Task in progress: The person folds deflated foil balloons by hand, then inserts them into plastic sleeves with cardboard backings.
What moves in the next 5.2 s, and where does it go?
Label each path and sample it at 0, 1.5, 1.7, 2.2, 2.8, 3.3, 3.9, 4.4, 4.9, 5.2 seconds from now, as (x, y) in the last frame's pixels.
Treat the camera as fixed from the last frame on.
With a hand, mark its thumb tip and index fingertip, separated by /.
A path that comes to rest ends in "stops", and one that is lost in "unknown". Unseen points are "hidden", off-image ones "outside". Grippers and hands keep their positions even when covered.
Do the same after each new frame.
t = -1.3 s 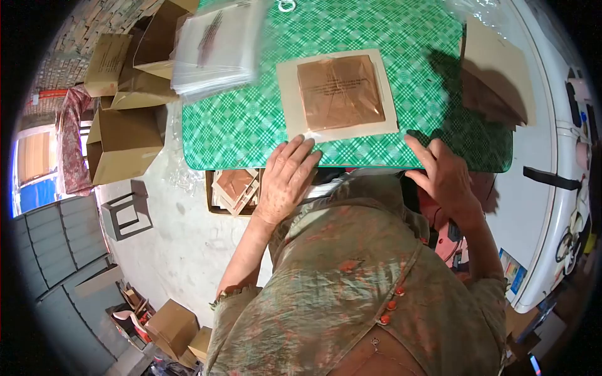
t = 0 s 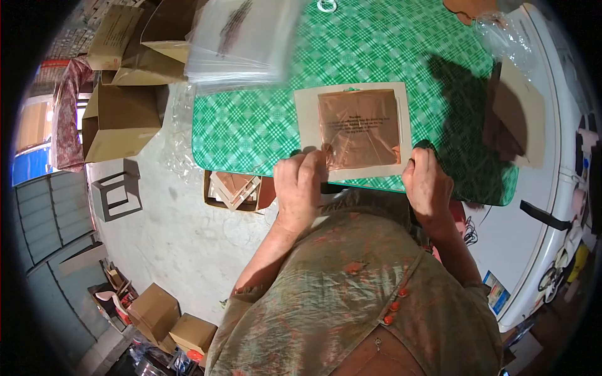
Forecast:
packaged copper balloon in sleeve with cardboard backing: (356, 132) (207, 181) (213, 192) stops
copper number 4 foil balloon: hidden outside outside outside outside outside (396, 84) (382, 80) stops
left hand: (311, 166)/(318, 151) (234, 192)/(243, 194) (226, 187)/(228, 186) (278, 2)/outside outside outside outside outside (355, 6)/outside outside
right hand: (410, 161)/(414, 154) outside outside outside outside unknown

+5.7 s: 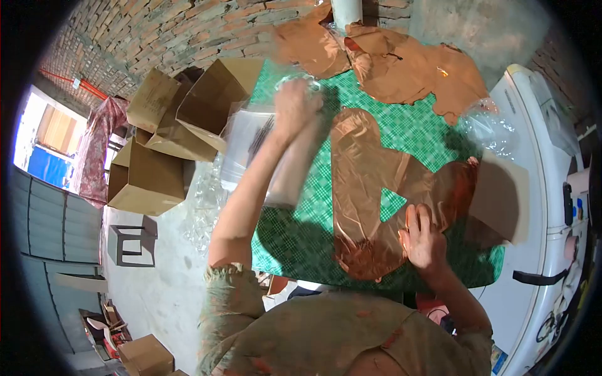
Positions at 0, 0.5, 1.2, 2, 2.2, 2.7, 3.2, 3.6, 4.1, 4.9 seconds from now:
copper number 4 foil balloon: (379, 193) (380, 188) (376, 192) (372, 203) stops
left hand: (318, 98)/(311, 83) (346, 144)/(338, 142) (385, 228)/(381, 191) (323, 146)/(320, 122) (307, 99)/(305, 82) (323, 63)/(325, 57) (315, 55)/(315, 57) (313, 50)/(311, 53) (310, 50)/(311, 52) (314, 56)/(317, 61)
right hand: (403, 234)/(413, 208) (402, 232)/(412, 208) (397, 249)/(417, 219) (340, 73)/(334, 70) (341, 71)/(336, 69) (336, 61)/(336, 62) (332, 57)/(334, 50) (333, 69)/(331, 61) (333, 65)/(331, 61) (328, 60)/(332, 57)

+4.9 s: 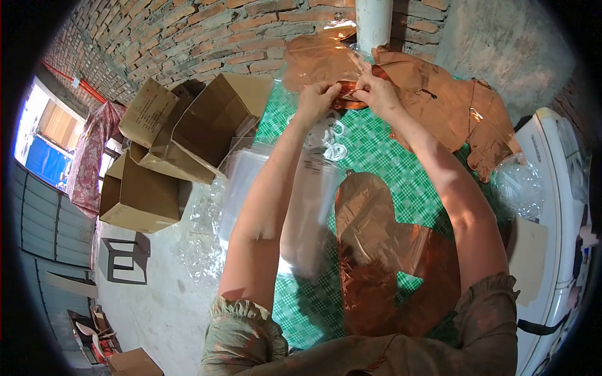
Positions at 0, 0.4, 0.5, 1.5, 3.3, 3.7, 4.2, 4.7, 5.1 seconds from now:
wide tapered copper foil balloon: (326, 68) (325, 67) (325, 67) (324, 67) (192, 156) (137, 246) (151, 249) (162, 258) (165, 265)
crumpled copper foil balloon: hidden hidden hidden hidden (296, 103) (292, 117) (352, 81) (355, 79) (347, 73)
left hand: (337, 86)/(339, 92) (336, 85)/(337, 90) (336, 85)/(337, 90) (341, 90)/(339, 87) (109, 184)/(110, 177) (98, 250)/(101, 248) (114, 247)/(117, 244) (117, 247)/(123, 247) (125, 259)/(131, 258)
right hand: (354, 93)/(359, 89) (355, 88)/(358, 86) (353, 87)/(356, 85) (349, 82)/(352, 79) (346, 104)/(345, 103) (341, 103)/(342, 100) (361, 80)/(361, 74) (328, 76)/(328, 67) (353, 47)/(362, 37)

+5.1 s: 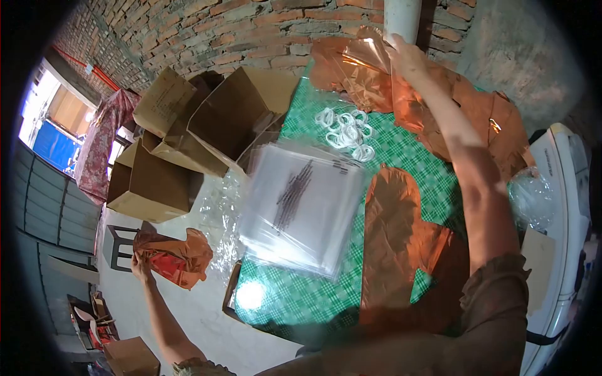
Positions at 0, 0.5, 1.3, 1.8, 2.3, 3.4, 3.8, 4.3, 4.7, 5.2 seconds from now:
wide tapered copper foil balloon: (174, 257) (175, 261) (132, 207) outside outside (534, 309) (523, 307) (491, 294) (476, 288) (413, 293)
crumpled copper foil balloon: (376, 75) (367, 64) (358, 71) stops
left hand: (133, 249)/(139, 248) (137, 256)/(141, 255) (94, 191)/(106, 177) unknown
right hand: (384, 50)/(391, 41) (376, 45)/(381, 42) (366, 126)/(365, 117) (403, 308)/(421, 227) unknown

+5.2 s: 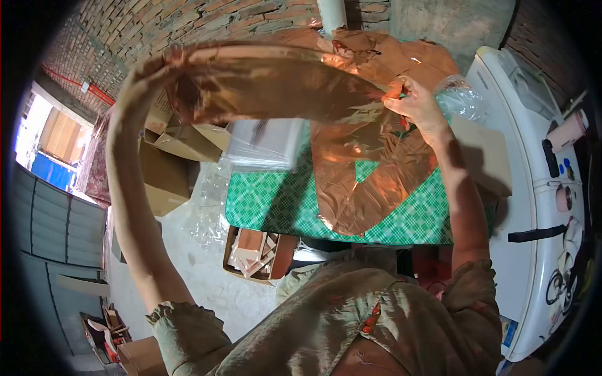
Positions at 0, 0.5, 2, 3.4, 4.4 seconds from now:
wide tapered copper foil balloon: (287, 86) (313, 119) (367, 172) stops
left hand: (175, 66)/(185, 60) (216, 140)/(220, 136) (311, 211)/(317, 211) (316, 212)/(322, 216) (331, 226)/(329, 229)
right hand: (386, 100)/(388, 92) (393, 97)/(396, 98) (385, 101)/(385, 97) (379, 102)/(379, 99) (366, 107)/(358, 102)

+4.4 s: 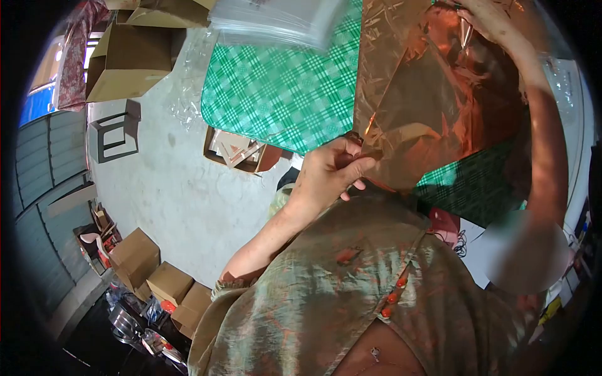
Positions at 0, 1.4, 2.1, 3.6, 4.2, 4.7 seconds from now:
copper number 4 foil balloon: (383, 52) (383, 52) (383, 52) (383, 52) (390, 21) (392, 22)
wide tapered copper foil balloon: (442, 103) (434, 97) (438, 94) (460, 92) (443, 80) (443, 76)
left hand: (368, 161)/(362, 161) (350, 155)/(342, 135) (348, 146)/(346, 134) (361, 96)/(365, 74) outside outside
right hand: (463, 13)/outside (468, 8)/outside (467, 8)/outside (476, 154)/(485, 137) (478, 139)/(491, 118) (480, 141)/(489, 118)

